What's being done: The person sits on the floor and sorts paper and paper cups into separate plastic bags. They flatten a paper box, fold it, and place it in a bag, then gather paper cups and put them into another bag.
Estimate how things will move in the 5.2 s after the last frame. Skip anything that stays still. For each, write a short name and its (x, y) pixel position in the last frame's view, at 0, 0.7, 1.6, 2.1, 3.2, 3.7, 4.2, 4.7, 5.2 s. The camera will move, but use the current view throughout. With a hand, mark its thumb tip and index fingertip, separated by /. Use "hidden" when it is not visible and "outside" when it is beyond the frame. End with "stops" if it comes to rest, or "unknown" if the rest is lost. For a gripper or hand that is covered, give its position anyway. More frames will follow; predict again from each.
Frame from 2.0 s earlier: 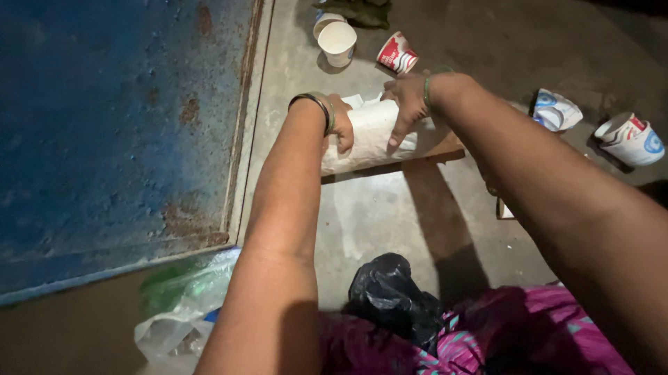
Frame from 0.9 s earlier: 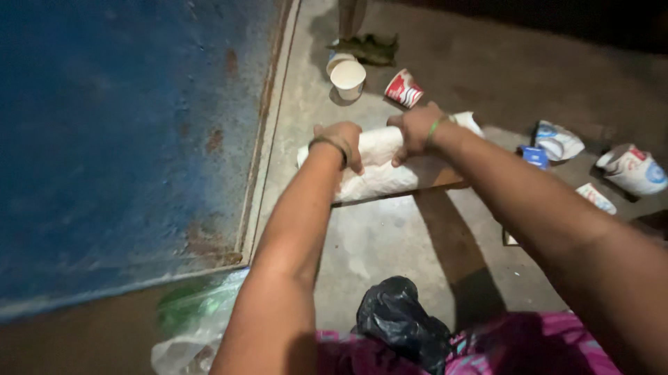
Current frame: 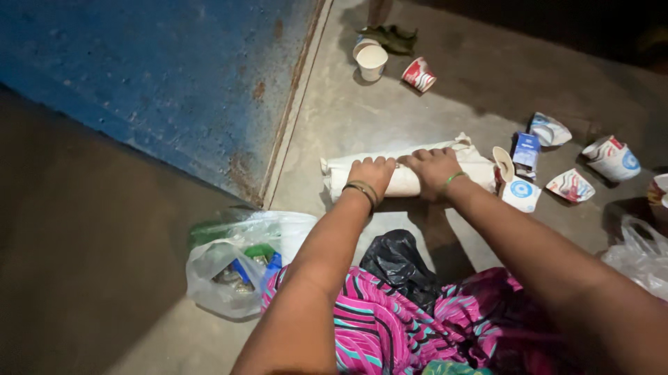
folded white paper bundle: (405, 173) (403, 176) (401, 176) (410, 171) (415, 182) (420, 183) (407, 185) (397, 175) (391, 184)
large clear plastic bag: (642, 260) (642, 260) (642, 260) (659, 285) outside outside (504, 90) (417, 77) (417, 77)
left hand: (381, 181)/(388, 166) (381, 197)/(386, 173) (384, 209)/(388, 168) (396, 198)/(386, 162) (406, 214)/(397, 166) (423, 165)/(391, 154) (413, 210)/(389, 181) (394, 205)/(395, 196) (384, 190)/(382, 170)
right hand: (418, 191)/(402, 162) (411, 193)/(397, 168) (543, 196)/(558, 177) outside outside outside (571, 112)/(568, 83) (426, 204)/(433, 157) (406, 207)/(393, 150)

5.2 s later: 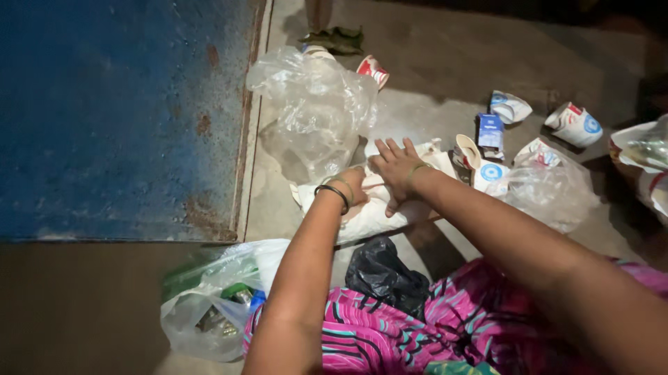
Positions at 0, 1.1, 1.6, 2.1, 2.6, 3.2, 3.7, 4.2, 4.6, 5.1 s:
folded white paper bundle: (374, 193) (371, 200) (371, 207) (381, 208) (416, 187) (419, 204) (431, 175) (402, 185) (409, 195) (415, 171)
large clear plastic bag: (311, 109) (292, 119) (322, 108) (306, 114) (294, 112) (291, 125) (321, 110) (311, 113) (286, 120) (349, 92)
left hand: (367, 198)/(362, 178) (251, 107)/(245, 104) (319, 99)/(313, 90) (303, 140)/(285, 122) (287, 122)/(260, 104) (297, 147)/(297, 106) (308, 163)/(290, 111) (319, 158)/(303, 100) (353, 182)/(362, 119) (346, 173)/(351, 168)
right hand: (392, 215)/(369, 158) (388, 215)/(375, 176) (382, 200)/(377, 184) (387, 194)/(383, 184) (440, 204)/(444, 157) (447, 220)/(438, 179) (439, 178)/(442, 153) (414, 191)/(406, 165) (405, 188)/(409, 170) (429, 167)/(409, 174)

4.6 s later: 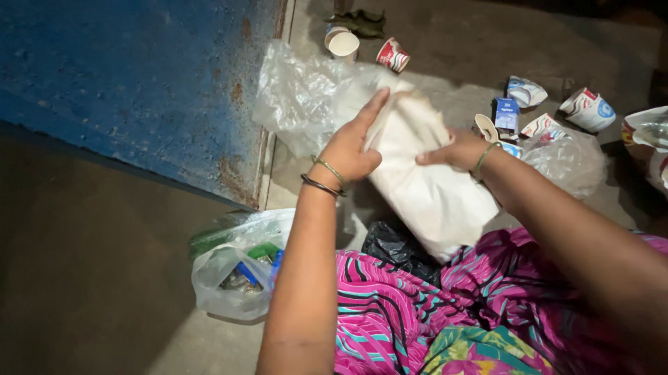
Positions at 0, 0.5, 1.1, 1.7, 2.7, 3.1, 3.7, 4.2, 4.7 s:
folded white paper bundle: (423, 167) (427, 145) (449, 121) (456, 84) (312, 142) (309, 136) (302, 150) stops
large clear plastic bag: (308, 96) (365, 71) (414, 88) (460, 113) (324, 147) (324, 144) (317, 152) (316, 158) (316, 158)
green leaf: (359, 23) (359, 23) (359, 23) (359, 23) (359, 23) (359, 23) (359, 23) (326, 24) (371, 46)
left hand: (370, 153)/(379, 92) (362, 147)/(368, 142) (404, 185)/(398, 176) (494, 263)/(488, 260) (373, 158)/(358, 146) (361, 158)/(340, 130) (364, 130)/(361, 124) (357, 127)/(351, 113) (352, 124)/(344, 109)
right hand: (418, 162)/(420, 147) (440, 143)/(421, 153) (463, 116)/(445, 125) (422, 94)/(416, 91) (337, 170)/(330, 169) (394, 163)/(390, 158) (414, 87)/(416, 84) (352, 72)/(344, 56) (393, 67)/(394, 42)

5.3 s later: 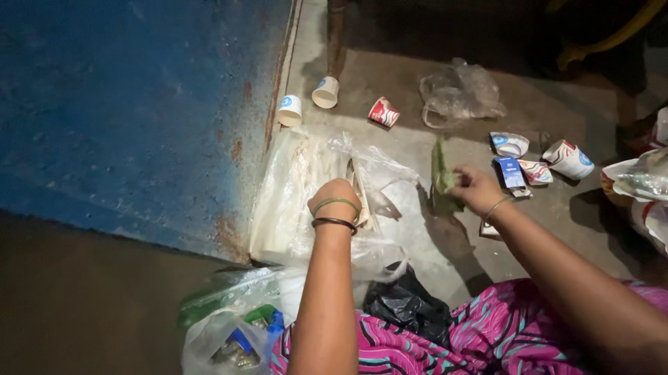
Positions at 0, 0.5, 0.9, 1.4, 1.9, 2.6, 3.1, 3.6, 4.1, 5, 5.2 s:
green leaf: (444, 177) (414, 229) (414, 229) (414, 229) (414, 229) (414, 229) (414, 229) (422, 240) (426, 253) stops
white paper cup with blue logo: (290, 109) (290, 109) (290, 109) (262, 122) (313, 121) (466, 213) (490, 229) (487, 243) stops
white paper cup with blue logo: (326, 92) (326, 92) (308, 103) (273, 98) (320, 95) (462, 191) (502, 202) (486, 209) (473, 196) stops
left hand: (350, 199)/(346, 197) (341, 180)/(329, 161) (351, 209)/(324, 193) (346, 206)/(331, 202) (352, 212)/(327, 191) (367, 218)/(357, 199) (394, 242)/(392, 223) (438, 255)/(432, 253) (491, 262)/(490, 257) (486, 233)/(487, 226) (477, 225)/(479, 219)
right hand: (446, 192)/(447, 172) (362, 136)/(364, 125) (315, 128)/(306, 111) (270, 135)/(285, 101) (332, 110)/(328, 106) (469, 209)/(465, 203) (495, 226)/(492, 213) (481, 224)/(485, 207) (485, 251)/(484, 228) (516, 239)/(515, 222) (512, 244)/(511, 228)

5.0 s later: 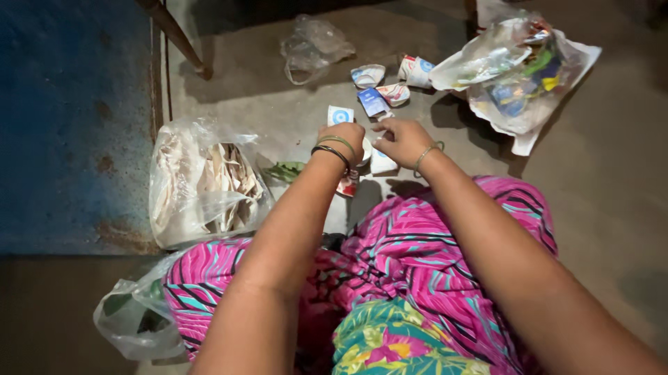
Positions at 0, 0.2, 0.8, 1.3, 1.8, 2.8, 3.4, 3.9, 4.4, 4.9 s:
thin clear plastic bag: (315, 48) (315, 48) (315, 48) (314, 57) (249, 31) (329, 121) (335, 110) (337, 79) (292, 99) (254, 93)
left hand: (352, 149)/(356, 143) (345, 145)/(350, 139) (310, 99)/(307, 86) (316, 119)/(306, 99) (275, 60)/(295, 78) (278, 148)/(284, 118) (284, 139)/(286, 127) (281, 145)/(280, 132) (269, 139)/(256, 113) (281, 142)/(274, 126)
right hand: (377, 145)/(377, 130) (381, 151)/(381, 137) (383, 142)/(384, 131) (387, 144)/(387, 134) (382, 142)/(386, 130) (344, 168)/(346, 139) (363, 142)/(378, 104) (368, 123)/(374, 83) (375, 127)/(379, 93) (373, 175)/(376, 165)

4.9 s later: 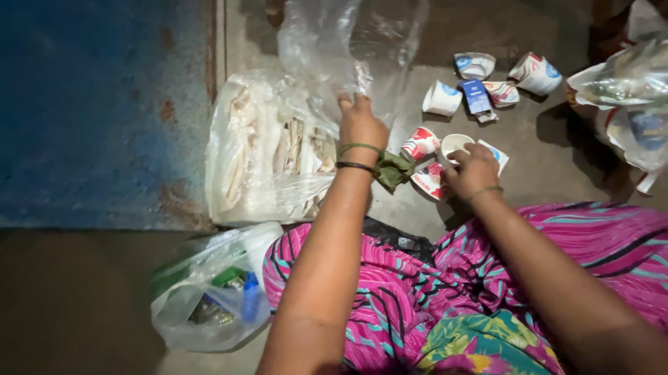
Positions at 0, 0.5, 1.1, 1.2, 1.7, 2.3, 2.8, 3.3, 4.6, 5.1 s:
thin clear plastic bag: (350, 52) (331, 45) (359, 57) (370, 61) (356, 75) (357, 85) (361, 79) (344, 82) (305, 25) (310, 34)
crushed red and white paper cup: (430, 180) (430, 180) (430, 180) (430, 180) (430, 180) (429, 182) (427, 188) (427, 177) (444, 174) (444, 174)
left hand: (369, 115)/(364, 95) (371, 123)/(366, 79) (413, 152)/(421, 111) (410, 153)/(410, 131) (409, 147)/(399, 130) (408, 145)/(400, 118) (405, 138)/(397, 113) (390, 119)/(389, 105) (344, 124)/(343, 86) (340, 133)/(334, 100)
right hand: (446, 168)/(452, 157) (460, 158)/(461, 151) (463, 155)/(469, 149) (459, 162)/(464, 154) (467, 167)/(469, 160) (437, 177)/(445, 165) (430, 196)/(443, 172) (422, 184)/(438, 163) outside (644, 255)/(663, 244)

